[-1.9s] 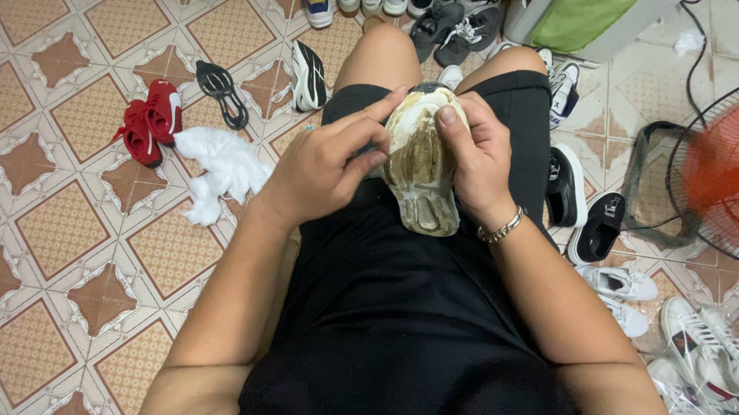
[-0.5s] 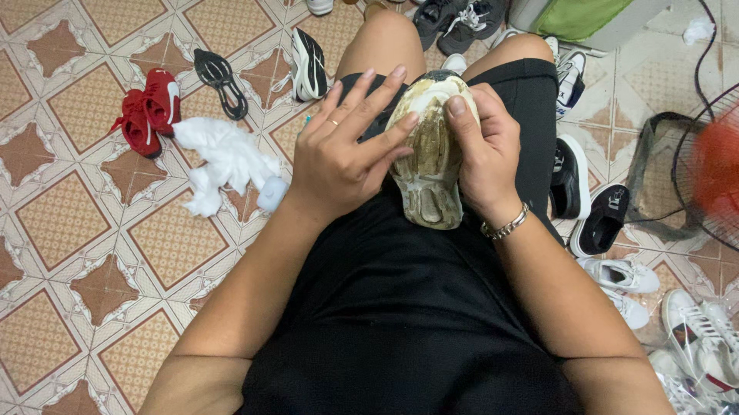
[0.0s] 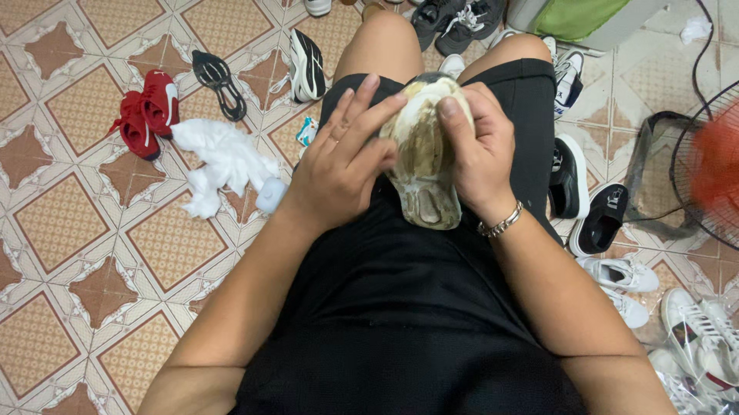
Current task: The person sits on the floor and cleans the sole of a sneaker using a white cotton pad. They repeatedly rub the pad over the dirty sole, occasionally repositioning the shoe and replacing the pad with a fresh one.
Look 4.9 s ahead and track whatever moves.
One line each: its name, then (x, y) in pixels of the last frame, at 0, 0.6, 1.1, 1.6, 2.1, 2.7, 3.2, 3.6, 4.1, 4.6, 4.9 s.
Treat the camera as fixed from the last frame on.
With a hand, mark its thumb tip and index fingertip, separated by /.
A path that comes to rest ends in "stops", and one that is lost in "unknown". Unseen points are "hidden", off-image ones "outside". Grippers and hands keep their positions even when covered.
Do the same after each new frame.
sneaker with dirty white sole: (424, 150) (428, 151) (433, 153) (426, 156) (433, 152) (453, 147) (455, 146) (453, 149) stops
left hand: (394, 153)/(383, 153) (422, 132)/(387, 102) (401, 117)/(396, 123) (386, 116)/(381, 122) (366, 113)/(375, 95) (283, 100)/(279, 81) (453, 121)/(439, 81) (429, 130)/(439, 92) (447, 130)/(442, 90) (444, 134)/(437, 94) (434, 129)/(438, 94)
right hand: (451, 99)/(441, 104) (456, 107)/(443, 111) (458, 119)/(457, 122) (455, 120)/(453, 122) (467, 112)/(458, 113) (497, 107)/(484, 110) (498, 106)/(482, 109) (493, 108)/(474, 112) (495, 109)/(475, 110) (496, 109)/(475, 110) (491, 109)/(467, 114)

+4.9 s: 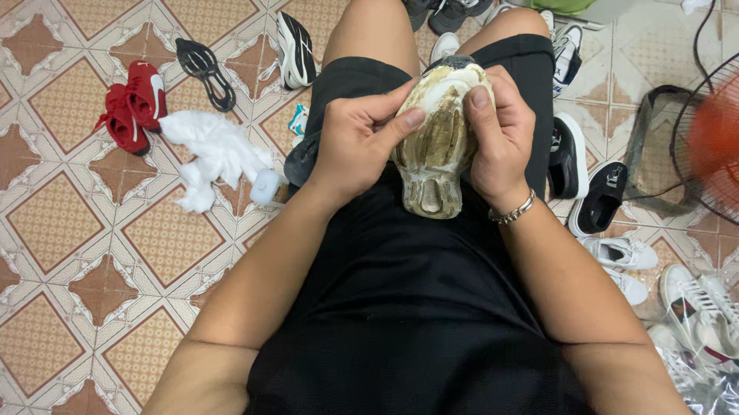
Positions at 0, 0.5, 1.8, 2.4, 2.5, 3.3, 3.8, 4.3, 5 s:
sneaker with dirty white sole: (438, 136) (445, 132) (449, 125) (449, 126) (448, 126) (449, 126) (440, 135) (447, 128) (445, 128)
left hand: (421, 114)/(424, 77) (427, 119)/(425, 75) (439, 107)/(429, 54) (428, 105)/(420, 68) (429, 103)/(419, 69) (431, 113)/(427, 59) (430, 97)/(428, 65) (426, 129)/(422, 70) (396, 111)/(418, 96)
right hand: (479, 91)/(455, 96) (490, 81)/(468, 84) (499, 57)/(468, 60) (492, 72)/(476, 90) (489, 73)/(473, 92) (494, 65)/(468, 81) (481, 82)/(456, 98) (498, 66)/(470, 77) (495, 75)/(468, 83)

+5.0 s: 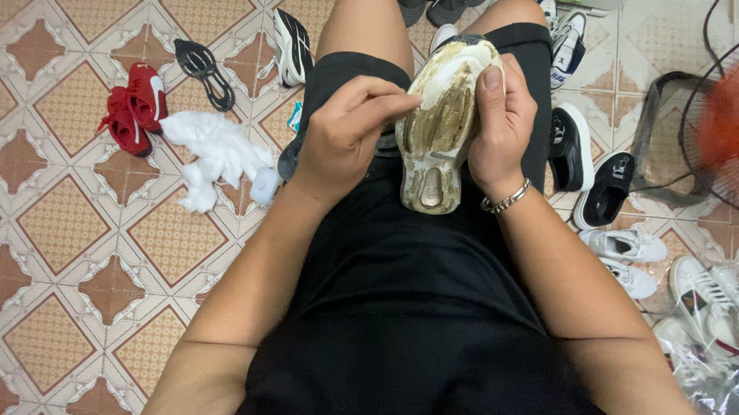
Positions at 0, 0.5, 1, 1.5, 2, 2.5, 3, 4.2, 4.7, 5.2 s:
sneaker with dirty white sole: (441, 124) (436, 124) (437, 125) (440, 123) (445, 131) (445, 139) (439, 143) (436, 144) (434, 141) (435, 137)
left hand: (391, 107)/(412, 92) (389, 103)/(401, 105) (401, 100)/(400, 91) (402, 101)/(396, 92) (424, 121)/(408, 99) (410, 113)/(406, 114) (399, 111)/(405, 119) (399, 121)/(392, 122) (390, 146)/(390, 146) (401, 136)/(393, 111)
right hand: (491, 70)/(465, 78) (478, 74)/(453, 78) (480, 76)/(453, 80) (486, 72)/(457, 82) (496, 85)/(477, 97) (495, 113)/(477, 111) (497, 109)/(473, 106) (485, 103)/(467, 109) (479, 96)/(460, 96) (479, 96)/(462, 104)

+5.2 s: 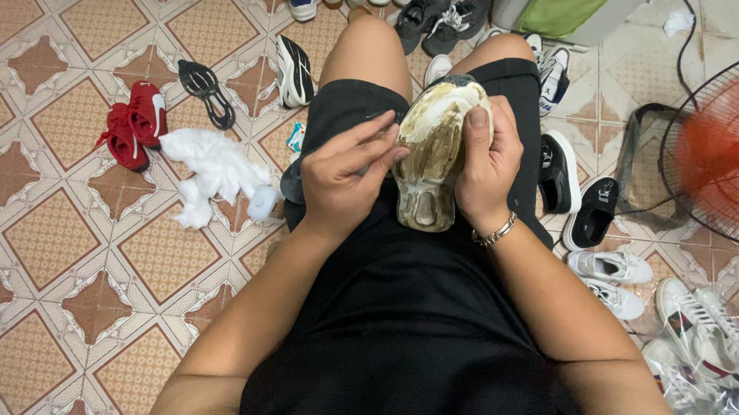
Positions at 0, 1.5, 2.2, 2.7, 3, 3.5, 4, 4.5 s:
sneaker with dirty white sole: (434, 150) (456, 143) (474, 146) (447, 176) (428, 192) (435, 212) (439, 212) (432, 213)
small white cotton pad: hidden hidden (605, 81) (556, 98) (472, 116) (474, 123) (475, 127) (435, 168)
left hand: (402, 148)/(395, 124) (390, 177)/(383, 165) (487, 144)/(467, 86) (474, 170)/(446, 75) (449, 197)/(417, 107) (459, 219)/(435, 126) (458, 225)/(438, 132) (454, 226)/(431, 131)
right hand: (476, 111)/(459, 119) (514, 93)/(486, 102) (593, 79)/(621, 45) (560, 119)/(579, 84) (475, 125)/(489, 108) (476, 127)/(482, 125) (476, 130)/(482, 134) (459, 153)/(469, 149)

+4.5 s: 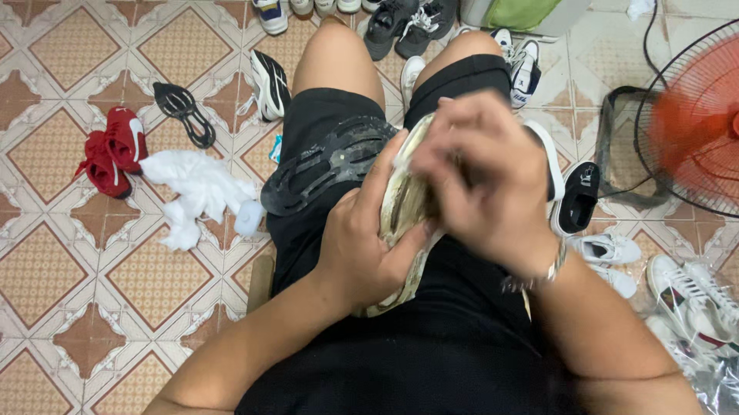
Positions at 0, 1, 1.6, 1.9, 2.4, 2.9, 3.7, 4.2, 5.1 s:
sneaker with dirty white sole: (406, 210) (405, 212) (399, 209) (400, 210) (394, 216) (396, 222) (393, 224) (393, 225) (396, 215)
small white cotton pad: (404, 165) (406, 166) (398, 163) (415, 149) (383, 168) (389, 167) (380, 177) (392, 153) (405, 143)
left hand: (429, 221)/(397, 129) (423, 222)/(394, 131) (417, 220)/(383, 130) (416, 221)/(385, 130) (415, 222)/(382, 132) (413, 227)/(381, 137) (411, 229)/(376, 140) (411, 229)/(377, 138) (407, 225)/(372, 135)
right hand: (426, 148)/(434, 144) (433, 137)/(434, 137) (417, 144)/(425, 139) (414, 136)/(422, 131) (414, 149)/(417, 143) (416, 145)/(416, 140) (410, 154)/(409, 150) (409, 145)/(411, 139) (402, 148)/(409, 147)

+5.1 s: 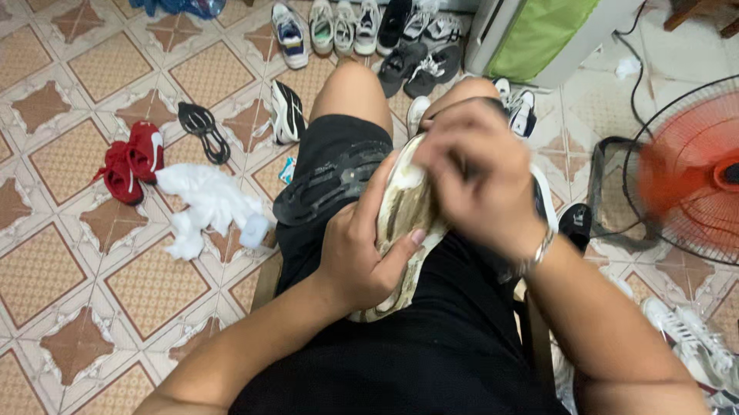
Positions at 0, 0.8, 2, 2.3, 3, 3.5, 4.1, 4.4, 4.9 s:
sneaker with dirty white sole: (404, 221) (412, 223) (420, 187) (431, 187) stops
small white cotton pad: (417, 159) (417, 148) (515, 102) (501, 124) (502, 139) (508, 138) (503, 137) stops
left hand: (412, 232)/(388, 151) (420, 235)/(393, 153) (416, 200)/(389, 124) (420, 178)/(404, 119) (403, 154)/(414, 122) (392, 146)/(415, 125) (396, 146)/(398, 139) (388, 149)/(393, 135) (390, 151)/(407, 144)
right hand: (414, 163)/(420, 162) (428, 147)/(432, 145) (515, 102)/(511, 102) (520, 118)/(501, 115) (515, 139)/(502, 138) (524, 138)/(509, 138) (515, 137)/(503, 137) stops

